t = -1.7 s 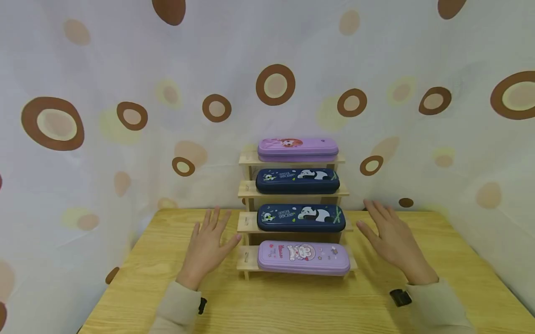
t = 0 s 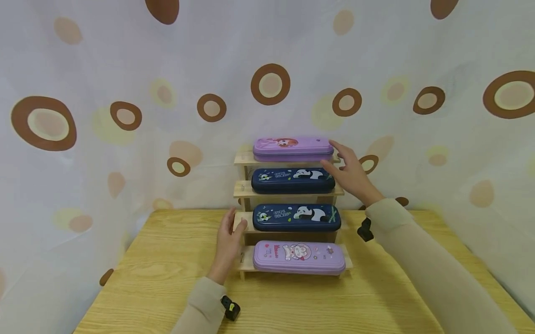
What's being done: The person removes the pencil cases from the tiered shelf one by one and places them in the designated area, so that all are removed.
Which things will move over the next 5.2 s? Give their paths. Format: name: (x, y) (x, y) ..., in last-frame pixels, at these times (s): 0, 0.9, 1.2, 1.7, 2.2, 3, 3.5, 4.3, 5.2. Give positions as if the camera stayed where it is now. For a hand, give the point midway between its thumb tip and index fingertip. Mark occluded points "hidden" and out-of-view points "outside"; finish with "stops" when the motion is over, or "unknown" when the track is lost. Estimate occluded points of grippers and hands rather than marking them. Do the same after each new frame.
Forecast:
purple pencil case with cartoon girl: (293, 148) (293, 148) (293, 148) (300, 150) (312, 150) (341, 154) (365, 160) (395, 179) (402, 207)
right hand: (329, 152) (321, 148) (322, 150) (330, 150) (341, 151) (373, 158) (397, 168) (428, 190) (430, 215)

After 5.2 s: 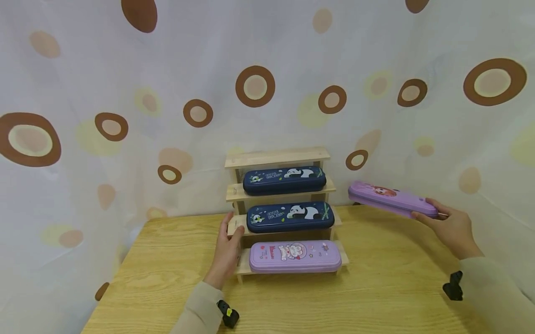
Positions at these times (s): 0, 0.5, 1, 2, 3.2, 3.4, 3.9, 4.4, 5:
purple pencil case with cartoon girl: (392, 199) (390, 208) (390, 216) stops
right hand: (421, 205) (416, 212) (417, 217) (407, 208) (370, 189) (361, 187) (347, 181) (331, 176) (321, 173)

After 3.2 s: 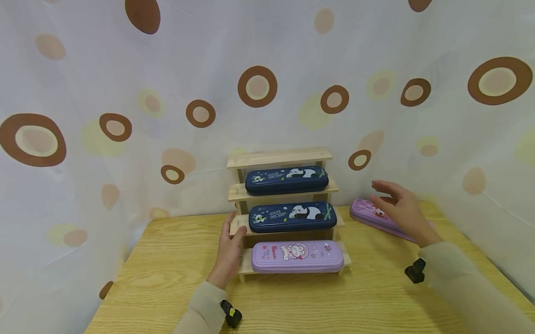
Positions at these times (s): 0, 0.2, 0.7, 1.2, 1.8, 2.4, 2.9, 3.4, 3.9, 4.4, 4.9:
navy panda pencil case: (287, 180) (287, 180) (287, 180) (287, 180) (287, 180) (287, 180) (287, 180) (288, 180) (295, 178) (311, 177) (335, 179)
right hand: (373, 189) (364, 187) (350, 181) (333, 176) (323, 173) (316, 174) (312, 175) (313, 177) (320, 175) (337, 176) (360, 178)

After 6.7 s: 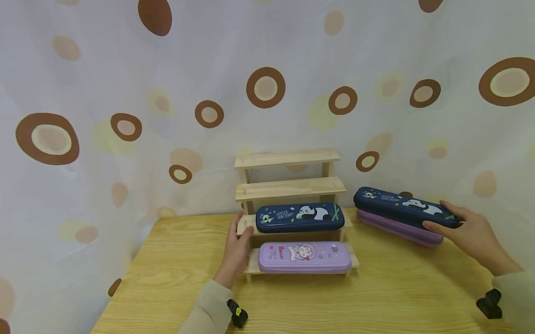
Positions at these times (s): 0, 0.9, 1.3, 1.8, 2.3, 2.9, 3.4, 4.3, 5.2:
navy panda pencil case: (405, 209) (398, 228) (397, 230) (397, 234) (397, 238) (403, 243) stops
right hand: (432, 209) (423, 225) (424, 231) (425, 237) (426, 243) (427, 230) (410, 223) (360, 213) (338, 212)

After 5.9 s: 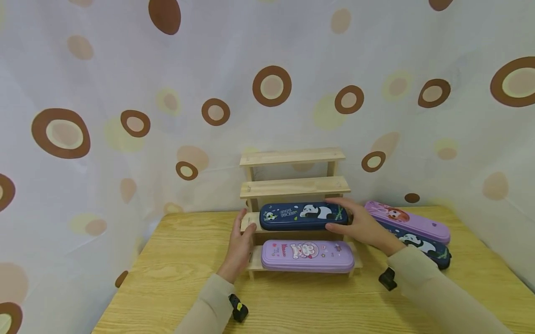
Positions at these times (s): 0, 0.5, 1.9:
navy panda pencil case: (303, 215) (303, 215) (331, 213)
right hand: (329, 211) (324, 212) (354, 214)

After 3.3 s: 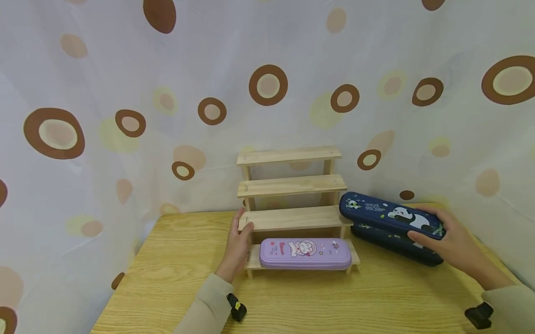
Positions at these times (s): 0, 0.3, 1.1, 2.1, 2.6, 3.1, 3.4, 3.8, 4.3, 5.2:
navy panda pencil case: (391, 215) (402, 220) (406, 240) (405, 257) (405, 261) stops
right hand: (413, 218) (424, 222) (430, 242) (427, 257) (426, 264) (429, 265) (427, 260) (421, 252) (404, 246) (366, 242)

